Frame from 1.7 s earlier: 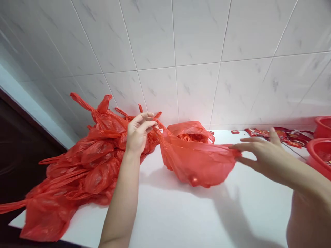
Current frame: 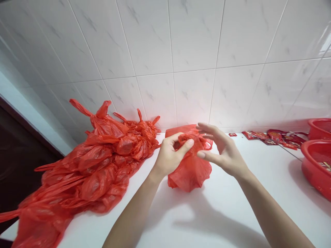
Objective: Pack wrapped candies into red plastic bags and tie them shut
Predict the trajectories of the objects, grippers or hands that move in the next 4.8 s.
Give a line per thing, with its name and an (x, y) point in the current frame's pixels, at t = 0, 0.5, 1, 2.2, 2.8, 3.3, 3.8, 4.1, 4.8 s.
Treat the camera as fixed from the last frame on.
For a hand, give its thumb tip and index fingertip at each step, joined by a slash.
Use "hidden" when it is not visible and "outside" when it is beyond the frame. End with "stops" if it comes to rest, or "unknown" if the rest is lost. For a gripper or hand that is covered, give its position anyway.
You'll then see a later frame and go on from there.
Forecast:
red plastic bag: (190, 167) (188, 159) (195, 174) (200, 172) (202, 172) (199, 172) (192, 167) (190, 163) (181, 159)
left hand: (195, 141)/(195, 144) (169, 128)/(167, 121) (184, 146)/(187, 138) (198, 155)/(207, 156) (196, 153)/(204, 151) (200, 154)/(200, 143) (194, 140)/(194, 146) (186, 136)/(184, 140) (174, 135)/(170, 139)
right hand: (194, 153)/(194, 129) (210, 130)/(204, 138) (191, 144)/(191, 146) (195, 138)/(193, 150) (197, 136)/(195, 144) (196, 139)/(205, 152) (196, 141)/(187, 136) (200, 140)/(193, 141) unknown

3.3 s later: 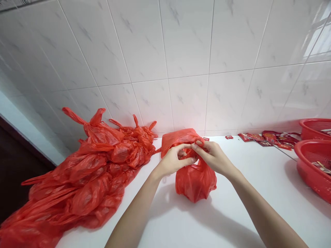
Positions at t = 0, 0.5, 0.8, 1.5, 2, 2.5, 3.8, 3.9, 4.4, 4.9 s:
red plastic bag: (195, 179) (188, 173) (186, 169) (178, 165) (176, 163) (184, 174) (132, 124) (135, 126) stops
left hand: (197, 160)/(196, 147) (189, 146)/(190, 151) (182, 141)/(180, 145) (170, 141)/(167, 144) (164, 134)/(162, 139) (188, 147)/(188, 146) (149, 134)/(140, 127) (155, 135)/(151, 129) (174, 155)/(177, 144) (179, 148)/(181, 148)
right hand: (191, 144)/(201, 157) (192, 147)/(183, 141) (196, 145)/(189, 146) unknown

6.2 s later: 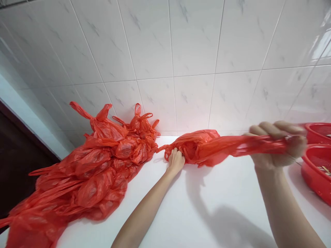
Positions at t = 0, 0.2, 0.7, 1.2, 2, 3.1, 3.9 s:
red plastic bag: (228, 148) (242, 194) (219, 165) (210, 150) (199, 181) (194, 180) (197, 193)
left hand: (180, 156)/(183, 153) (184, 155)/(183, 146) (185, 139)/(189, 142) (193, 156)/(199, 139) (191, 164)/(203, 146) (175, 180)/(189, 157) (177, 181)/(180, 180)
right hand: (304, 133)/(275, 125) outside (230, 146)/(224, 130) (233, 146)/(233, 122) (211, 173)/(204, 185) (220, 187)/(195, 163) (213, 184)/(201, 182)

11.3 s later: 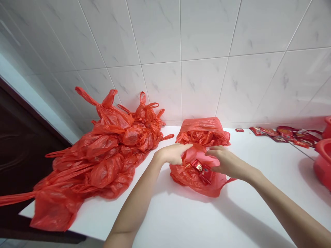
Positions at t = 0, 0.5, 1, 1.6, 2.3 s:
red plastic bag: (199, 174) (203, 156) (201, 159) (199, 157) (185, 161)
left hand: (179, 163)/(193, 144) (166, 157)/(187, 139) (172, 148)/(186, 141) (194, 134)/(196, 128) (194, 124)/(190, 121)
right hand: (212, 165)/(205, 160) (238, 135)/(237, 133) (246, 123)/(243, 116) (229, 127)/(229, 124) (193, 145)/(186, 145)

